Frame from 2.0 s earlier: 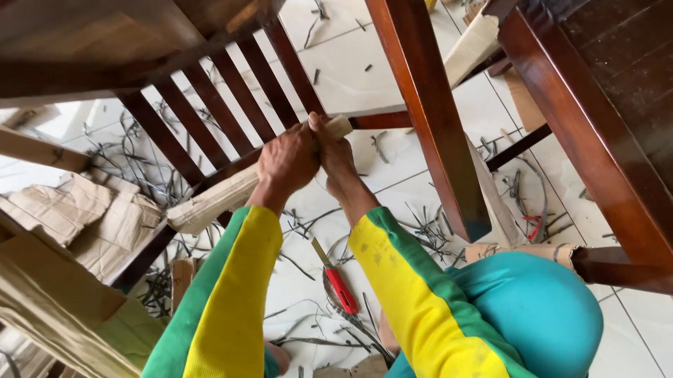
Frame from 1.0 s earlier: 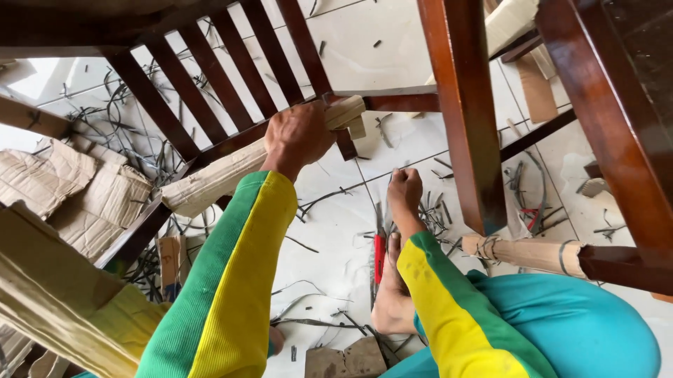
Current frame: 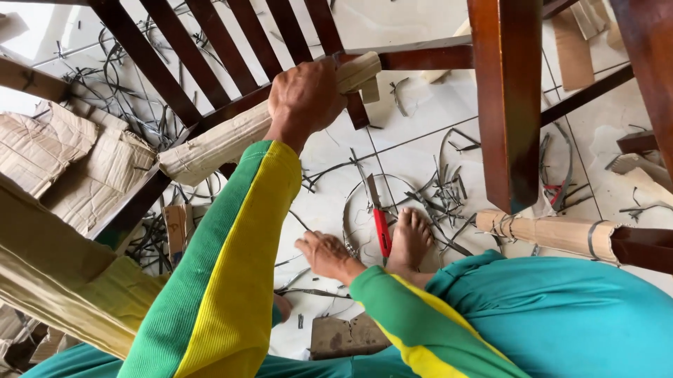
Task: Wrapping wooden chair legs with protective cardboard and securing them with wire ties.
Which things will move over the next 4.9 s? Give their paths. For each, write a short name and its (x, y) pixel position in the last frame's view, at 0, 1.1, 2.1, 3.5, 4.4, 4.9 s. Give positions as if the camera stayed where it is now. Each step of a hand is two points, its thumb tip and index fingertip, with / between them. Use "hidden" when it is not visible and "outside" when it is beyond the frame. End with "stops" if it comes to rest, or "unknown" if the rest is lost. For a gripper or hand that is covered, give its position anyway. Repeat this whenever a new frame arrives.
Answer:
short black tie strip: hidden hidden (383, 131) (349, 107) (363, 106) (347, 65)
left hand: (340, 89)/(332, 75) (333, 92)/(334, 73) (354, 67)/(340, 83) (339, 61)/(328, 45) (331, 58)/(337, 54) (338, 69)/(342, 60)
right hand: (313, 249)/(300, 247) (400, 170)/(408, 164) (386, 130)/(387, 115) (349, 99)/(346, 96) (372, 119)/(370, 120) (359, 66)/(357, 80)

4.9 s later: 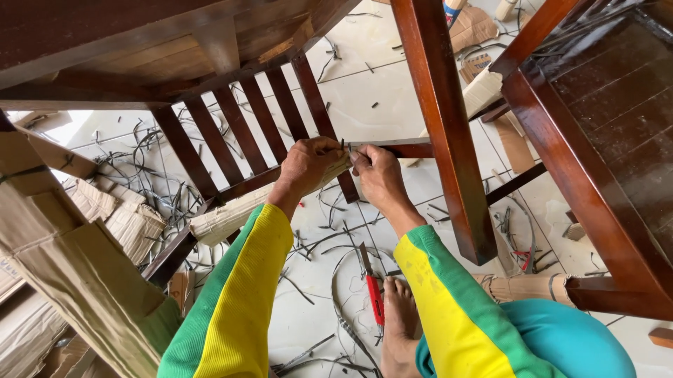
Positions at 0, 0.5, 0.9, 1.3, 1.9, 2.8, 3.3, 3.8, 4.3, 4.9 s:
black tie strip: hidden hidden hidden hidden hidden (386, 216) (348, 177) (343, 175) (349, 157) (340, 147)
left hand: (338, 155)/(341, 149) (344, 162)/(349, 154) (341, 172)/(340, 148) (340, 178)/(330, 159) (323, 171)/(329, 158) (352, 187)/(336, 158) (332, 154)/(323, 158) (339, 150)/(341, 149) (341, 147)/(344, 145) (344, 153)/(345, 158)
right hand: (353, 153)/(351, 163) (354, 163)/(351, 170) (357, 228)/(350, 235) (361, 263)/(360, 268) (447, 290)/(454, 287) (386, 219)/(390, 219) (347, 177)/(343, 178) (347, 172)/(344, 171) (354, 148)/(351, 158) (334, 127)/(334, 137)

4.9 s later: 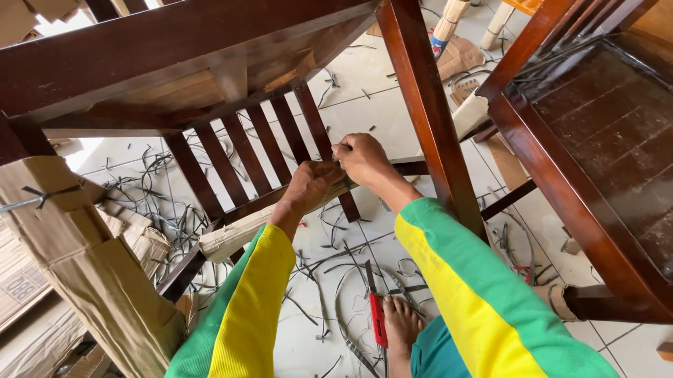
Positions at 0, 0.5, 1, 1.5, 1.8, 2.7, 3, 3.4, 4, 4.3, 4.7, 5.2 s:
left hand: (344, 174)/(346, 178) (341, 166)/(344, 173) (337, 167)/(341, 178) (338, 167)/(341, 179) (338, 167)/(340, 179) (342, 180)/(336, 161) (335, 175)/(339, 164) (335, 173)/(338, 166) (325, 170)/(326, 171) (336, 167)/(332, 169) stops
right hand: (335, 149)/(335, 159) (354, 169)/(349, 168) (356, 152)/(351, 146) (350, 168)/(346, 161) (347, 168)/(348, 168) (357, 177)/(351, 162) (355, 181)/(342, 174) (348, 171)/(342, 165) (359, 187)/(350, 187) (350, 175)/(343, 174) (350, 173)/(344, 171) (346, 181)/(351, 169)

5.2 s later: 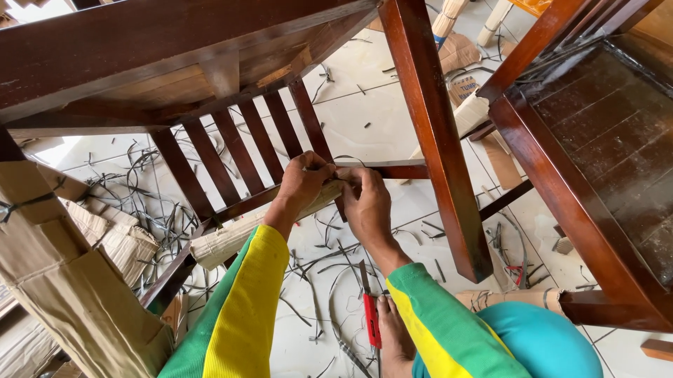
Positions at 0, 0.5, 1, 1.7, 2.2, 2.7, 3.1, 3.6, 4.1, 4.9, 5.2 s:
left hand: (333, 168)/(329, 168) (333, 169)/(329, 169) (332, 170)/(328, 171) (329, 152)/(322, 159) (329, 160)/(320, 161) (343, 168)/(340, 169) (345, 187)/(346, 175) (346, 175)/(344, 170) (339, 171)/(333, 157) (337, 185)/(330, 154) (331, 180)/(325, 149)
right hand: (343, 182)/(349, 170) (345, 179)/(354, 180) (340, 170)/(338, 178) (341, 169)/(334, 177) (342, 177)/(344, 188) (348, 172)/(345, 187) (347, 166)/(350, 175) (347, 174)/(344, 170) (341, 173)/(339, 177) (338, 181)/(335, 175) (345, 179)/(341, 178)

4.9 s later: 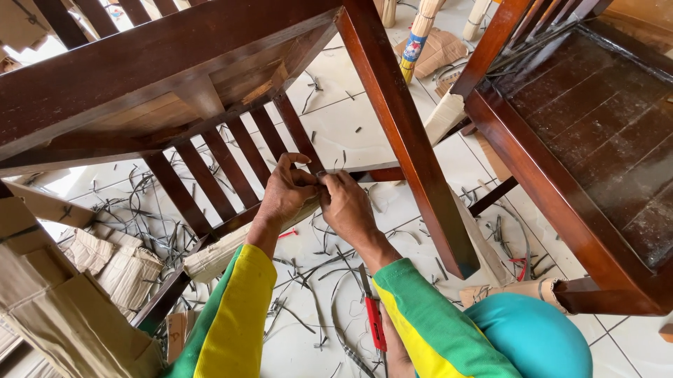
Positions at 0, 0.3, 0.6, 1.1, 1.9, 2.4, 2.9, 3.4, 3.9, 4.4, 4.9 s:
red utility knife: (372, 312) (372, 312) (372, 312) (372, 312) (372, 312) (372, 312) (372, 306) (361, 291) (329, 236) (320, 223) (342, 301)
black tie strip: (320, 180) (321, 183) (320, 181) (323, 182) (328, 193) (331, 204) (322, 189) (320, 190) (318, 190) (309, 190) (325, 196)
left hand: (321, 193)/(312, 163) (315, 189)/(306, 159) (314, 185)/(313, 178) (316, 183)/(319, 181) (318, 190)/(322, 179) (325, 204)/(331, 194) (310, 189)/(314, 188) (306, 186)/(310, 196) (307, 187)/(310, 194) (295, 180)/(298, 188) (326, 241)/(336, 250)
right hand: (322, 189)/(318, 184) (329, 187)/(325, 185) (326, 184)/(323, 182) (326, 182)/(323, 181) (346, 215)/(344, 223) (344, 250)/(340, 258) (377, 314)/(388, 311) (358, 311)/(367, 299) (331, 251)/(315, 248) (322, 234)/(305, 234) (337, 316)/(349, 311)

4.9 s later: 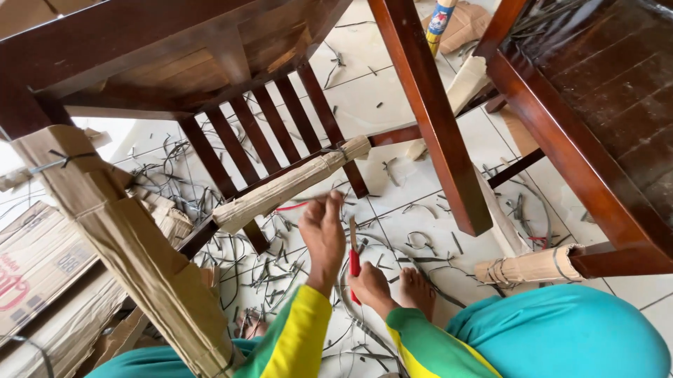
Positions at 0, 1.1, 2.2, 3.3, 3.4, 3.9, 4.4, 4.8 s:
red utility knife: (354, 265) (355, 280) stops
long black tie strip: (361, 320) (311, 242) (339, 240) (329, 231) (327, 234) (334, 236) stops
left hand: (339, 189)/(348, 200) (315, 247)/(307, 240) (338, 245)/(348, 260) (330, 235)/(330, 237) (326, 237)/(330, 237) (328, 232)/(334, 240) (339, 236)/(343, 241) (333, 236)/(337, 240)
right hand: (349, 276)/(360, 274) (306, 239)/(310, 252) (339, 230)/(347, 236) (339, 227)/(328, 225) (337, 235)/(325, 229) (343, 243)/(327, 229) (348, 231)/(344, 234) (345, 227)/(341, 228)

